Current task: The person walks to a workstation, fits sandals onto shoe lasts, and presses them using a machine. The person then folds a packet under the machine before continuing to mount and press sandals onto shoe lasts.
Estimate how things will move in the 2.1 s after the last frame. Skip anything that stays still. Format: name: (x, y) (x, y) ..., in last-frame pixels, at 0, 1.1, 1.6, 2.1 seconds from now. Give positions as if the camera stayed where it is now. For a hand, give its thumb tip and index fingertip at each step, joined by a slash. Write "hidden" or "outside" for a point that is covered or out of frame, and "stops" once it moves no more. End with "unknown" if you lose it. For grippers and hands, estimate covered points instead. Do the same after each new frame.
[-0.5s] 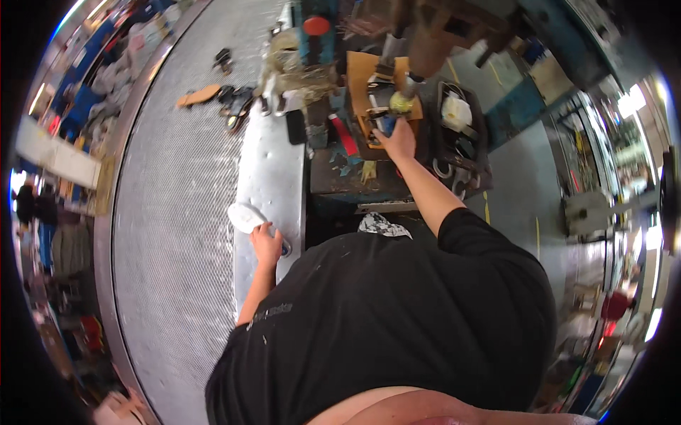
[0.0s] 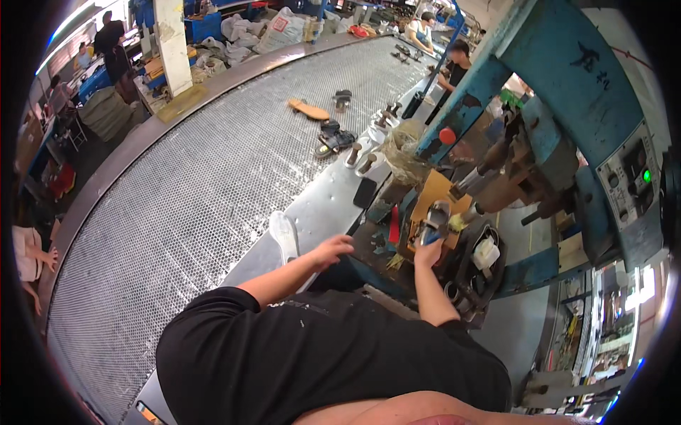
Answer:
white-soled sandal on a blue shoe last: (434, 222) (312, 230) (306, 232) (306, 232)
left hand: (350, 249)/(352, 242) (267, 327)/(265, 323) (254, 330)/(245, 326) (309, 321)/(310, 318)
right hand: (417, 239)/(440, 236) (330, 272)/(326, 248) (336, 290)/(332, 269) (428, 372)/(429, 368)

